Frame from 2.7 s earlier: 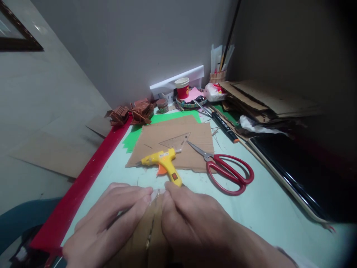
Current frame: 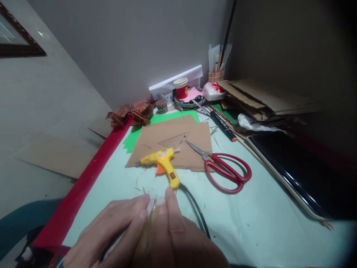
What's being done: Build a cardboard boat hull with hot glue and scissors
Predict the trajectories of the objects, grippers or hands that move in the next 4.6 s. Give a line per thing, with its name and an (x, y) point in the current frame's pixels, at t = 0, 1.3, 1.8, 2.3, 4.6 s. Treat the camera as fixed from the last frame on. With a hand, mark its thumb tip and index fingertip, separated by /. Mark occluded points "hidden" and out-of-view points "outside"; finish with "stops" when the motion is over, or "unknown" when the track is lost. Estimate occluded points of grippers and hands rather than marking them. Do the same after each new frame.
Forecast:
folded cardboard boat hull: hidden (150, 234) (145, 239) (143, 248) (148, 233)

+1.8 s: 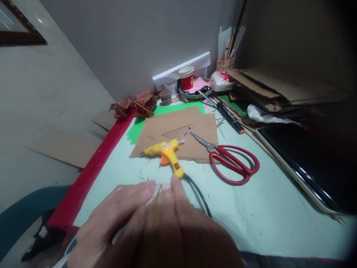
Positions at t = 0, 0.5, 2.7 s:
folded cardboard boat hull: (151, 223) (149, 231) (153, 218)
left hand: (141, 209)/(145, 193) (127, 223)/(148, 197) (129, 215)/(146, 200)
right hand: (140, 211)/(147, 196) (162, 215)/(158, 195) (161, 225)/(155, 211)

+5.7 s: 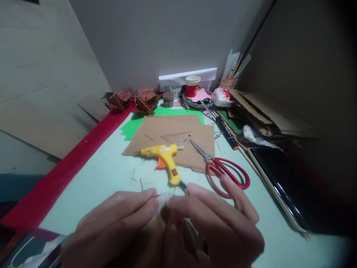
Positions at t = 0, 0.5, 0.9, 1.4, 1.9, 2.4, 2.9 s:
right hand: (181, 212)/(175, 206) (178, 211)/(168, 198) (178, 216)/(161, 219) (177, 218)/(165, 215) (175, 223)/(163, 230) (165, 224)/(161, 230) (178, 208)/(162, 229)

